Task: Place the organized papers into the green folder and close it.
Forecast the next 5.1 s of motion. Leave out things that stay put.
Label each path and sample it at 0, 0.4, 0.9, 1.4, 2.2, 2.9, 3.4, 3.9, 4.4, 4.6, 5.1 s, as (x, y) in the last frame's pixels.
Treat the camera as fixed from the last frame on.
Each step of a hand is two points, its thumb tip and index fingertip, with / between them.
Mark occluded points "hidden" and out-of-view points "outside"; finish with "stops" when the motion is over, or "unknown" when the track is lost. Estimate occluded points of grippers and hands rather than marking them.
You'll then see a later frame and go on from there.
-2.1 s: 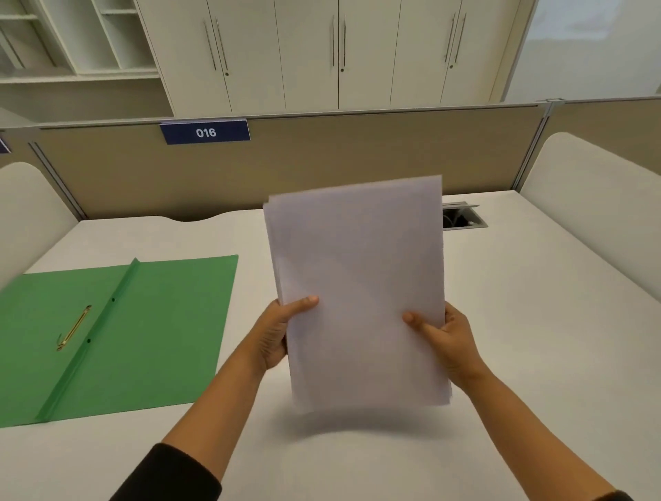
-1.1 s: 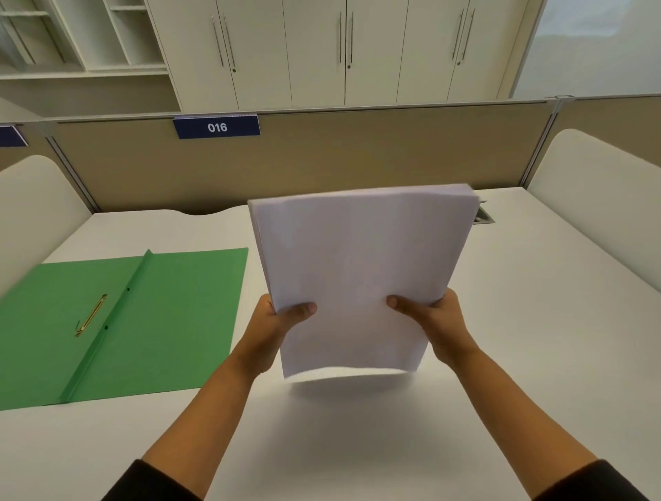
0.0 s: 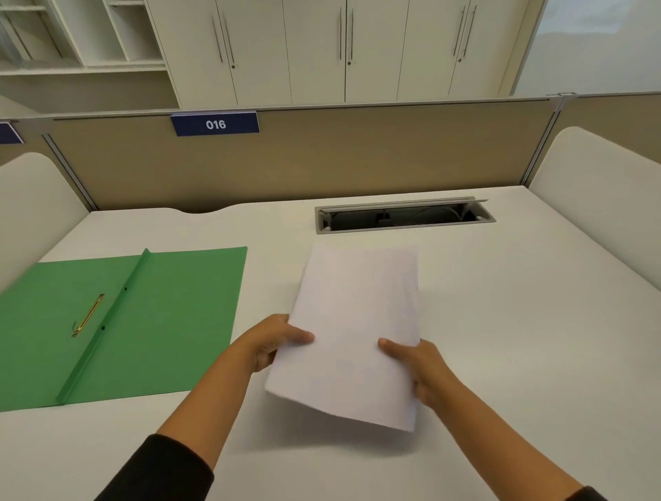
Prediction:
stack of white paper: (354, 329) (371, 337) (343, 344) (344, 343) (346, 297) (344, 305) (327, 345) (315, 368) (284, 331) (273, 325) (281, 315)
left hand: (317, 341)/(316, 331) (321, 369)/(326, 362) (267, 362)/(271, 352) (277, 341)/(273, 340) (273, 317)/(275, 297) (269, 337)/(275, 320) (245, 345)/(244, 329) (267, 357)/(277, 348) (233, 348)/(238, 336) (221, 343)/(227, 333) (101, 341)/(85, 344)
right hand: (377, 345)/(383, 340) (368, 362)/(372, 368) (422, 330)/(420, 337) (409, 331)/(421, 332) (400, 314)/(405, 299) (403, 308)/(404, 295) (393, 328)/(387, 320) (371, 322)/(366, 314) (327, 331)/(347, 327) (308, 336)/(307, 332) (312, 332)/(314, 324)

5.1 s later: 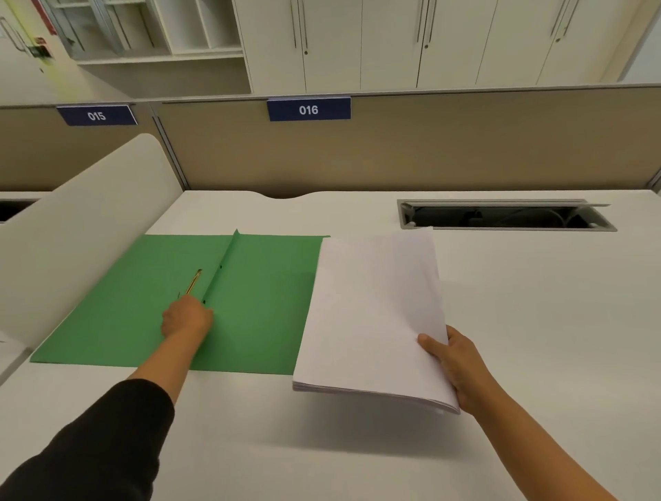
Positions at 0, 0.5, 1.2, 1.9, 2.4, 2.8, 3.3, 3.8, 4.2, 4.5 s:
stack of white paper: (376, 312) (382, 301) (488, 342) (484, 347) (481, 348) (479, 348) (482, 346) (482, 346) (482, 346) hidden
green folder: (208, 297) (260, 298) (411, 344) (419, 351) (419, 351) (419, 351) (420, 351) (432, 352) (496, 345) (519, 349)
left hand: (204, 314)/(191, 315) (251, 307)/(250, 311) (408, 353)/(411, 361) (416, 357)/(416, 370) (433, 368)/(420, 366) (446, 401)/(414, 349) (289, 340)/(252, 336) (313, 274)/(306, 291) (460, 324)/(449, 308) (460, 392)/(424, 335)
right hand: (418, 335)/(417, 326) (423, 324)/(424, 315) (543, 361)/(543, 355) (538, 361)/(539, 355) (538, 355)/(555, 344) (557, 351)/(553, 359) (567, 360)/(573, 359) (567, 351)/(567, 366) (623, 321)/(566, 357) (634, 329)/(582, 362)

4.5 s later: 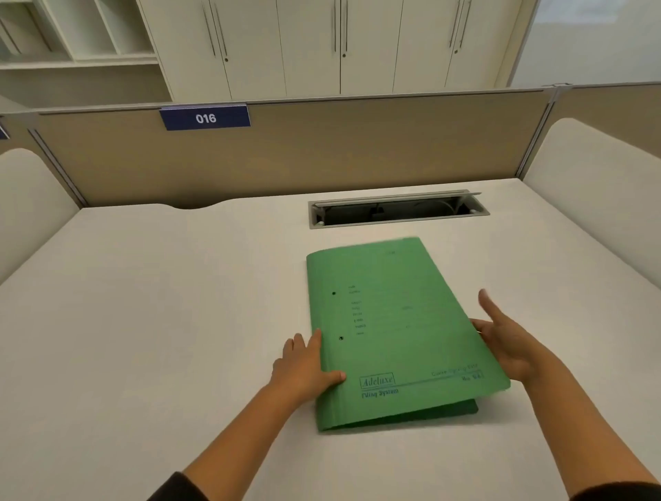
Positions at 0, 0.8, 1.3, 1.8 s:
green folder: (390, 325) (354, 329) (272, 284) (257, 236)
left hand: (346, 373)/(319, 326) (310, 384)/(307, 367) (235, 332)/(233, 320) (213, 271)/(199, 272)
right hand: (474, 294)/(443, 329) (412, 347)/(428, 329) (343, 330)/(338, 325) (305, 275)/(306, 273)

